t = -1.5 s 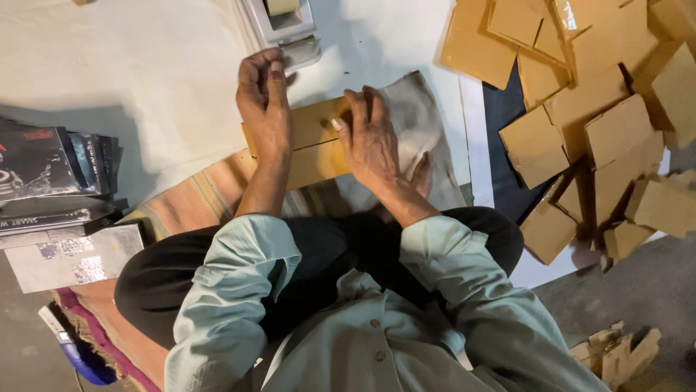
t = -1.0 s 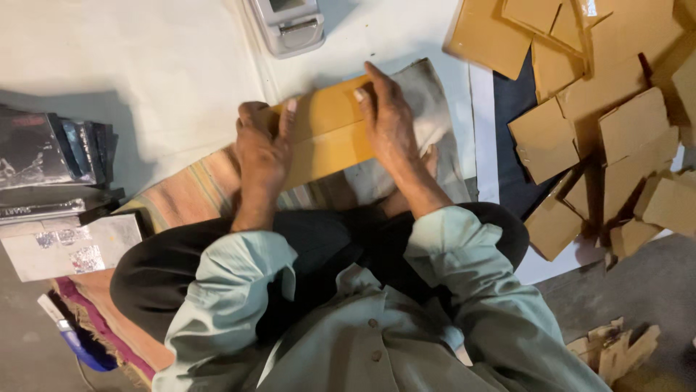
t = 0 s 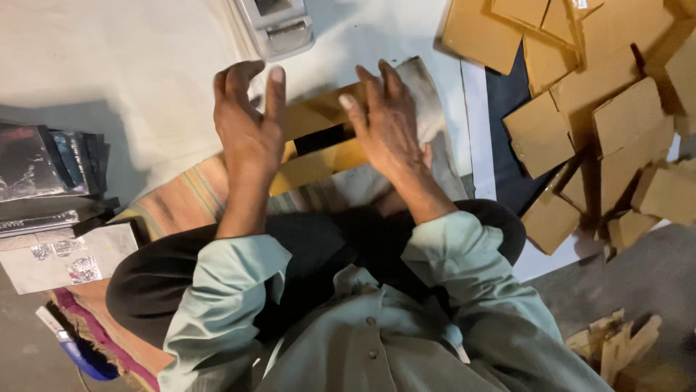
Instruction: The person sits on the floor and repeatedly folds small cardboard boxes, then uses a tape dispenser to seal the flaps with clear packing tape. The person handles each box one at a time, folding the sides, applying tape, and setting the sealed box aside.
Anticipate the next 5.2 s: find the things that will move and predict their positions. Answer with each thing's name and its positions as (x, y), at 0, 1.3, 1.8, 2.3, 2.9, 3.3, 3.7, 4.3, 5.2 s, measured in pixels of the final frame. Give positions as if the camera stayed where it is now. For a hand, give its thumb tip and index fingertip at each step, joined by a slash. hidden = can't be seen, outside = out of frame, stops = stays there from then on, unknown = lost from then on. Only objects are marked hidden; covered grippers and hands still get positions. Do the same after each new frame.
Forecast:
strip of clear packing tape: hidden hidden outside (285, 19) (298, 56) (295, 56) (301, 61) (298, 95) (300, 194)
left hand: (278, 81)/(260, 77) (193, 27)/(285, 23) (184, 38)/(278, 16) (190, 39)/(291, 18) (214, 30)/(281, 28) (269, 26)/(285, 27) (300, 33)/(303, 46) (295, 56)/(301, 64) (277, 207)/(273, 177)
right hand: (347, 103)/(363, 70) outside outside (291, 14)/(294, 21) (304, 68)/(318, 58) (303, 75)/(318, 66) (307, 73)/(321, 59) (317, 108)/(323, 93) (327, 195)/(327, 179)

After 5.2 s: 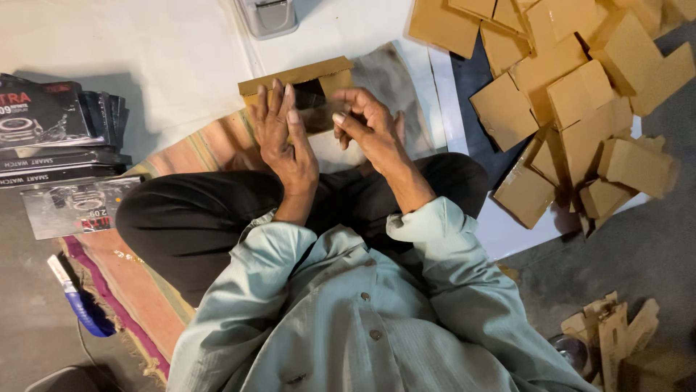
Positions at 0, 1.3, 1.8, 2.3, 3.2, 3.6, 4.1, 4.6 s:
small brown cardboard box: (302, 98) (308, 98) (308, 94) (309, 93) (312, 97) (311, 95) (307, 89) (323, 87)
strip of clear packing tape: (313, 109) (315, 98) (321, 96) (318, 93) (314, 93) (309, 90) (303, 85) (330, 80)
left hand: (294, 111)/(290, 87) (298, 104)/(287, 86) (306, 107)/(294, 88) (302, 106)/(296, 91) (300, 101)/(284, 83) (295, 98)/(254, 89) (295, 93)/(249, 83) (273, 99)/(250, 84)
right hand: (337, 116)/(336, 103) (337, 91)/(352, 78) (339, 95)/(354, 83) (338, 91)/(352, 74) (332, 86)/(341, 90) (340, 81)/(347, 88) (316, 115)/(316, 76) (297, 127)/(295, 79)

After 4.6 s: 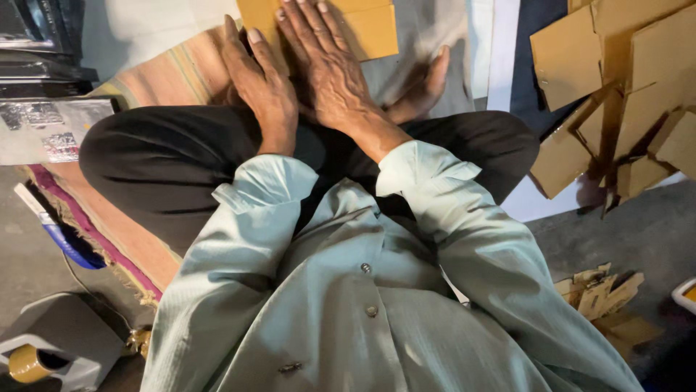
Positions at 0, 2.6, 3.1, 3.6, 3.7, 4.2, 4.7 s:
small brown cardboard box: (321, 24) (306, 38) (321, 32) (308, 34) (313, 35) stops
strip of clear packing tape: (332, 13) (306, 37) (319, 32) (307, 36) (305, 37) (302, 34) (314, 33)
left hand: (257, 38)/(227, 16) outside/(237, 3) outside outside outside outside/(236, 0) outside/(241, 7)

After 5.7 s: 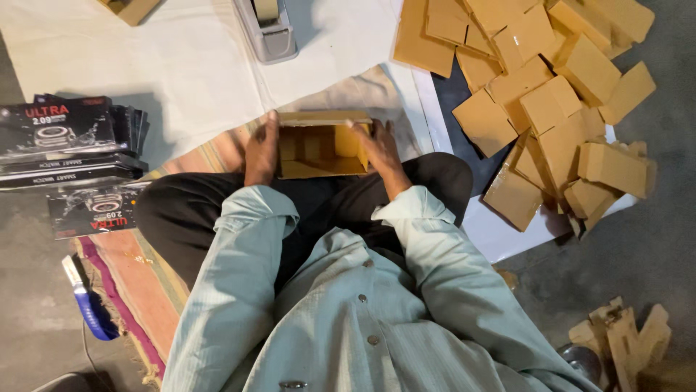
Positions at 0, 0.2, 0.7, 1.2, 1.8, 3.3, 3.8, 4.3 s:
small brown cardboard box: (323, 144) (323, 137) (319, 132) (323, 98) outside outside hidden hidden
left hand: (279, 120)/(272, 126) (295, 147)/(271, 136) (273, 133)/(243, 125) (328, 189)/(309, 178) (350, 184)/(337, 183) outside unknown
right hand: (355, 128)/(371, 125) (359, 137)/(367, 135) (349, 140)/(361, 142) (356, 135)/(352, 131) (258, 36)/(252, 41) (340, 174)/(339, 169) (331, 153)/(331, 146) (326, 146)/(327, 137)

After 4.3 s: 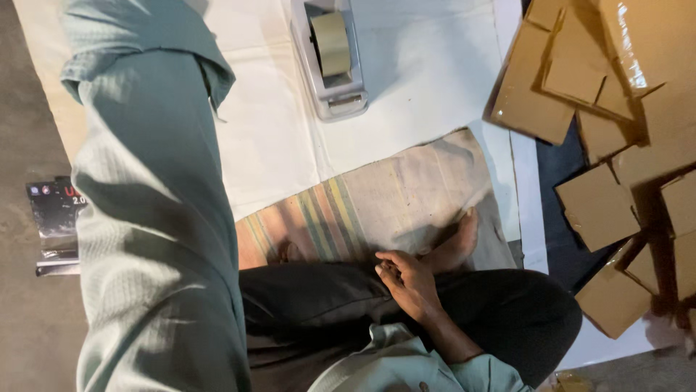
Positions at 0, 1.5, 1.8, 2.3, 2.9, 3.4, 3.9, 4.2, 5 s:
small brown cardboard box: hidden hidden hidden outside outside (267, 186) (329, 264) (334, 267) (366, 289)
left hand: outside (302, 266)/(292, 256) (301, 255)/(294, 248) outside outside (210, 287)/(214, 271) (268, 315)/(288, 314) (259, 317)/(274, 321) (324, 378)/(305, 379)
right hand: (379, 269)/(381, 255) (361, 283)/(364, 273) (344, 309)/(353, 277) (338, 293)/(341, 283) (331, 282)/(340, 270) (335, 256)/(330, 250) (431, 330)/(415, 277) (429, 340)/(416, 292) (447, 319)/(429, 271)

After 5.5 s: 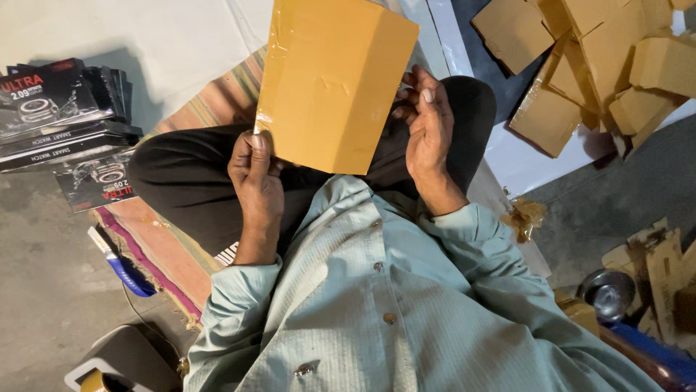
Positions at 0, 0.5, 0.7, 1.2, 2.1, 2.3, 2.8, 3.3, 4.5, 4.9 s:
small brown cardboard box: (332, 83) (273, 85) (273, 81) (330, 106) (325, 188) (325, 192) (314, 196) (317, 209) (298, 70) (299, 68)
left hand: (254, 137)/(268, 151) (254, 145)/(263, 147) (266, 148)/(274, 147) (253, 157)/(242, 137) (281, 218)/(288, 170) (283, 201)/(289, 170) (268, 202)/(252, 156) (272, 217)/(250, 162) (276, 83)/(250, 49) (273, 82)/(268, 56)
right hand: (431, 92)/(415, 68) (403, 109)/(386, 82) (347, 174)/(363, 96) (390, 93)/(381, 89) (372, 168)/(351, 143) (378, 167)/(352, 130) (383, 184)/(363, 121) (369, 199)/(357, 147) (326, 79)/(321, 43) (325, 58)/(322, 49)

